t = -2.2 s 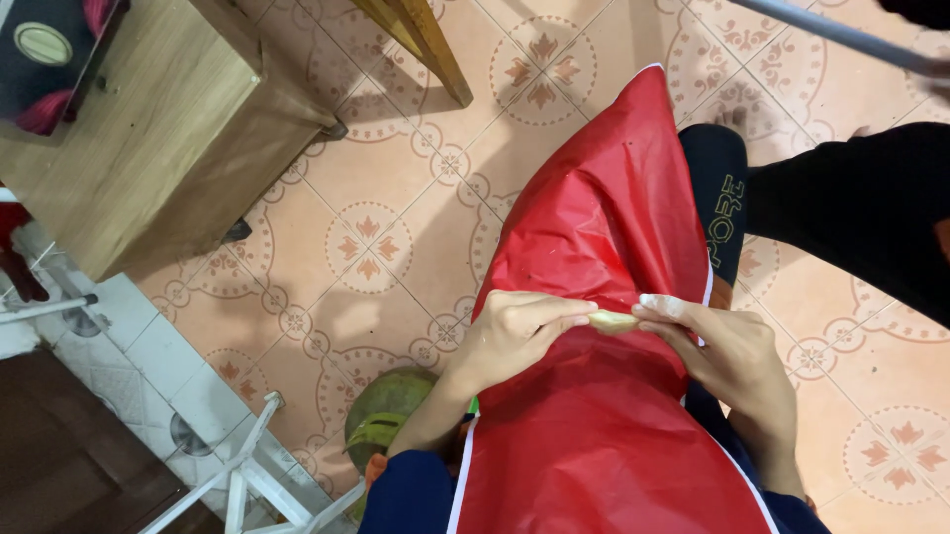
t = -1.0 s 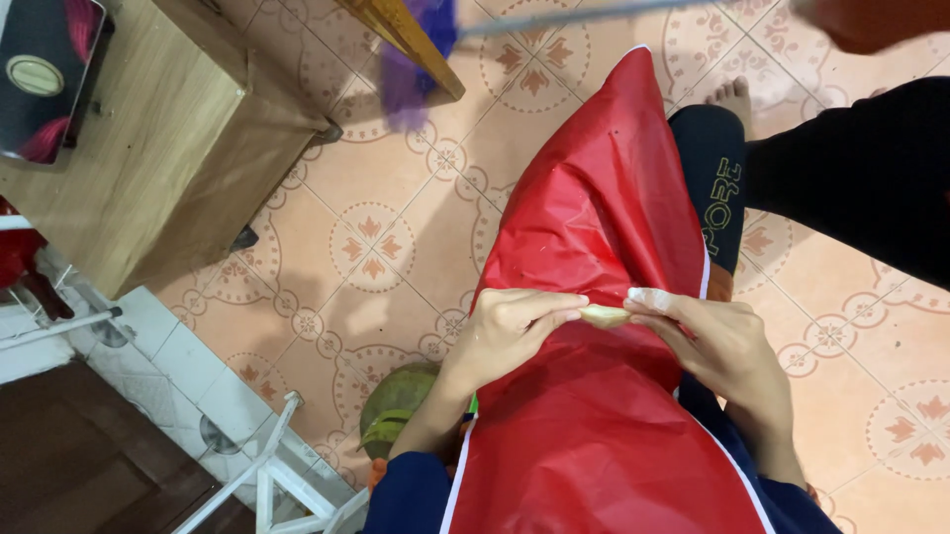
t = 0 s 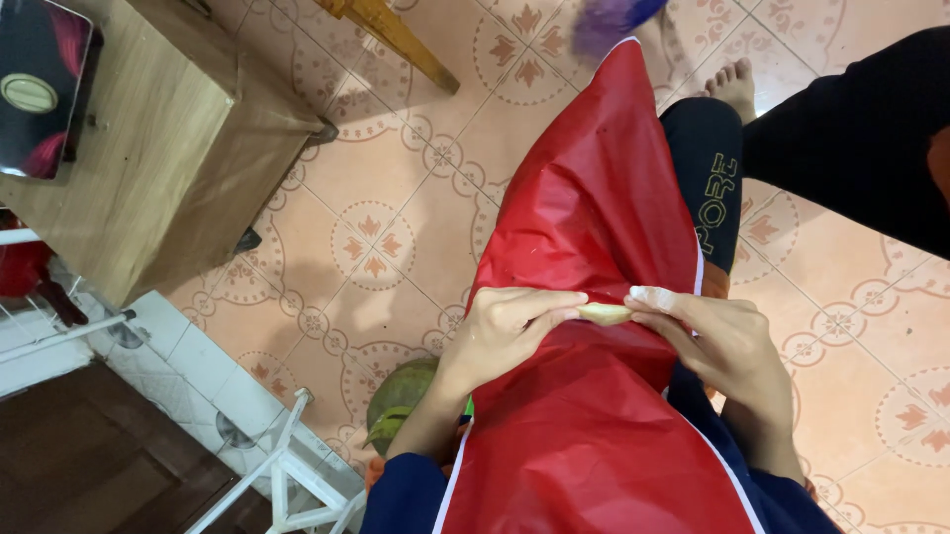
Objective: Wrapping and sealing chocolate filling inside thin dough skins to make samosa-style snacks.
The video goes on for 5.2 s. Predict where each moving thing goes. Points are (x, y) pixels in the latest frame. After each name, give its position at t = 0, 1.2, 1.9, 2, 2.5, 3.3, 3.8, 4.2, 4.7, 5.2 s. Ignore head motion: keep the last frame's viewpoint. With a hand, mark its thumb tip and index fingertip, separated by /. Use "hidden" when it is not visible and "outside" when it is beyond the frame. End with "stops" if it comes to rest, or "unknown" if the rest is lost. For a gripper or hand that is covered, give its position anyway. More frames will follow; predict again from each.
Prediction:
folded triangular samosa: (604, 313) (606, 312) (627, 297) (616, 299) (633, 276) (587, 317) (610, 333) (677, 304) (665, 85) outside
left hand: (570, 310)/(579, 292) (573, 317)/(580, 302) (579, 317)/(585, 305) (575, 316)/(584, 306) (439, 285)/(442, 279) (559, 330)/(564, 313) (610, 350)/(612, 329) (678, 320)/(681, 293) (676, 111)/(676, 69) outside
right hand: (643, 314)/(643, 287) (656, 301)/(661, 282) (704, 282)/(707, 246) (689, 288)/(688, 260) (694, 276)/(696, 255) (633, 302)/(627, 289) (646, 347)/(625, 313) (761, 265)/(789, 227) (766, 6)/outside outside

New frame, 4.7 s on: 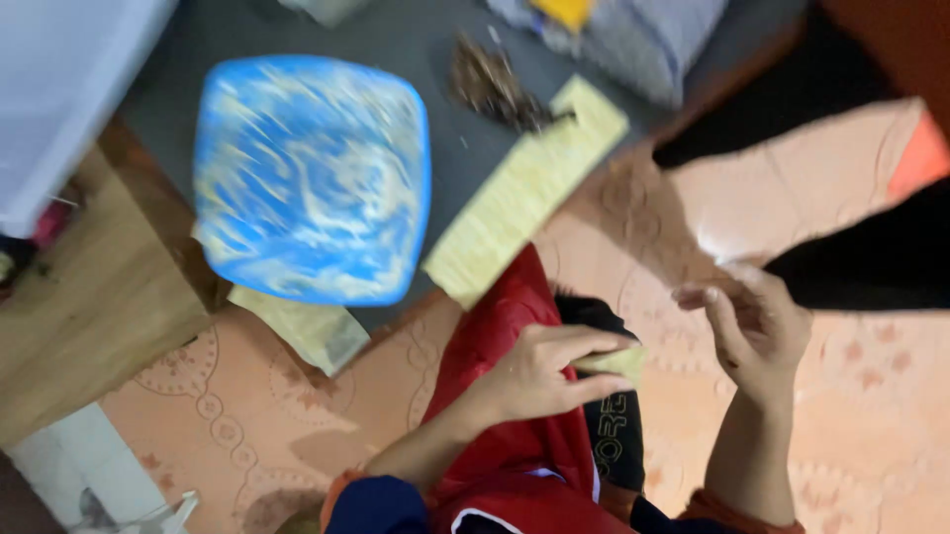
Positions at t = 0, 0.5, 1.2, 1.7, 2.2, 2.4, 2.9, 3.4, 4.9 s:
folded triangular samosa: (616, 362) (548, 162) outside hidden hidden hidden hidden hidden hidden
single thin dough skin: hidden hidden hidden hidden outside (643, 9) (636, 30) outside outside
stack of long dough strips: (527, 190) (527, 190) (629, 81) (612, 27) (563, 97) (565, 116) (601, 89) (591, 68) (598, 102)
left hand: (625, 390)/(626, 349) (573, 176)/(541, 143) outside (630, 62)/(624, 37) (648, 15)/(626, 5) (643, 29)/(635, 21) (640, 19)/(633, 15) (674, 89)/(683, 104) outside
right hand: (710, 291)/(724, 262) (712, 67)/(713, 36) (686, 40)/outside outside (658, 7)/outside (663, 24)/outside (647, 36)/outside (605, 15)/outside (627, 7)/outside

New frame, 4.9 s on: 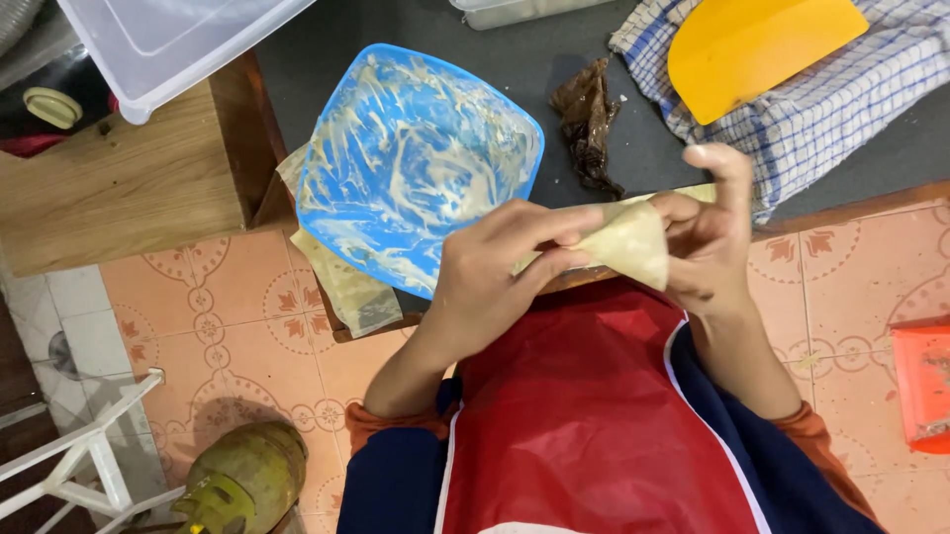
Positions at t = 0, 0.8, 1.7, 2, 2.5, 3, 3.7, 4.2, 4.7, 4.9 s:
single thin dough skin: (626, 245) (501, 327) (348, 216) (392, 243) (372, 225) (447, 228) (464, 213) (536, 131) (528, 123) (541, 123)
chocolate-filled plastic piping bag: (588, 126) (588, 126) (588, 126) (588, 126) (588, 126) (588, 126) (586, 152) (592, 277) (596, 265) (602, 225)
left hand: (582, 255)/(589, 214) (504, 374)/(514, 319) (397, 235)/(356, 205) (436, 264)/(393, 213) (415, 254)/(391, 208) (482, 271)/(453, 226) (502, 241)/(493, 211) (550, 163)/(543, 153) (552, 153)/(524, 134) (578, 147)/(543, 133)
right hand: (630, 263)/(687, 164) (485, 228)/(453, 193) (455, 205)/(395, 203) (456, 223)/(349, 210) (524, 238)/(453, 254) (553, 173)/(537, 97) (634, 168)/(668, 113) (620, 96)/(686, 70) (598, 305)/(646, 235) (574, 268)/(651, 227)

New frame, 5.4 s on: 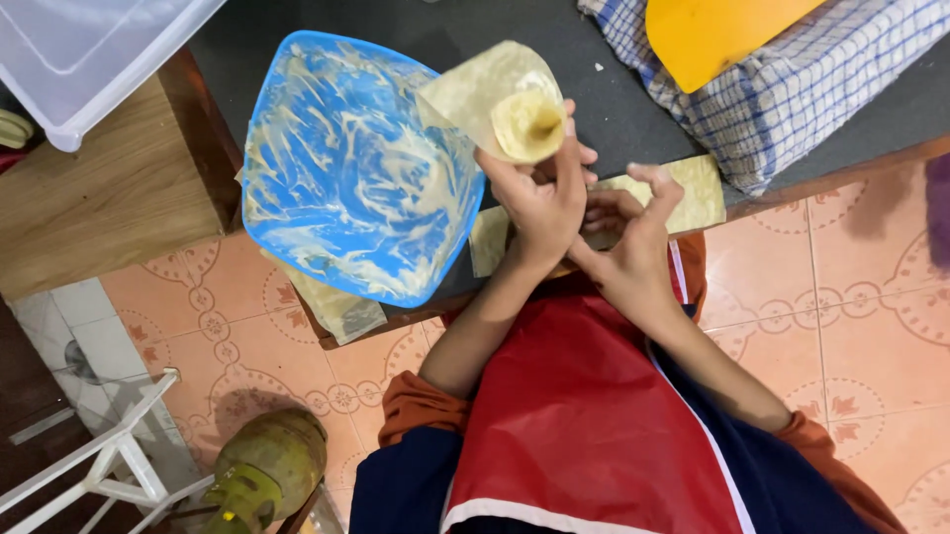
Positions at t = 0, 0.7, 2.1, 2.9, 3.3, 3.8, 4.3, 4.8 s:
single thin dough skin: (514, 110) (536, 168) (572, 186) (574, 176) (604, 181) (630, 180) (621, 175) (583, 177)
chocolate-filled plastic piping bag: (597, 230) (634, 208) (663, 193) (636, 213) (682, 211) (681, 218) (671, 195) (648, 224)
left hand: (571, 132)/(518, 116) (550, 209)/(519, 177) (571, 215)/(548, 195) (577, 203)/(564, 176) (593, 212)/(581, 205) (623, 212)/(617, 191) (615, 210)/(600, 205) (578, 210)/(567, 204)
right hand: (563, 234)/(629, 173) (577, 214)/(639, 73) (677, 88)/(643, 52) (692, 207)/(646, 76) (703, 213)/(678, 200) (718, 62)/(719, 32) (681, 107)/(709, 44) (646, 191)/(630, 114)

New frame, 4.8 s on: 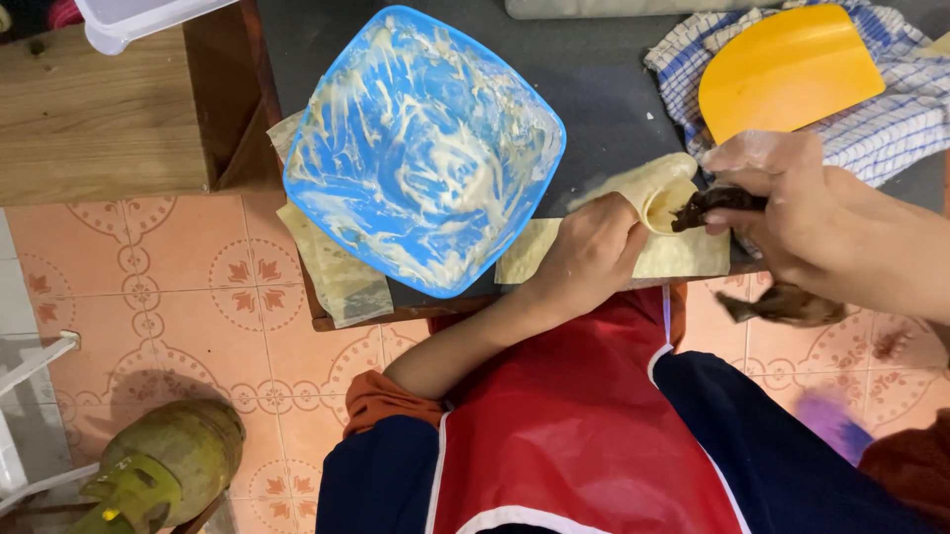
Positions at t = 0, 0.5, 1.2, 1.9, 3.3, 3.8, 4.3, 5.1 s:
single thin dough skin: (661, 194) (652, 197) (652, 200) (660, 214) (657, 225) (655, 252) (627, 241) (657, 233)
chocolate-filled plastic piping bag: (750, 245) (725, 243) (712, 246) (684, 231) (754, 169) (737, 200) (634, 187) (703, 164)
left hand: (645, 226)/(639, 216) (639, 229)/(630, 221) (638, 231)/(631, 232) (637, 246)/(634, 243) (644, 253)/(641, 242) (638, 270)/(649, 243) (640, 271)/(654, 224) (650, 265)/(661, 232)
right hand: (740, 217)/(777, 135) (729, 206)/(732, 152) (704, 217)/(702, 164) (682, 245)/(696, 193) (705, 245)/(694, 234) (818, 155)/(804, 159) (699, 201)/(747, 172) (739, 234)/(755, 222)

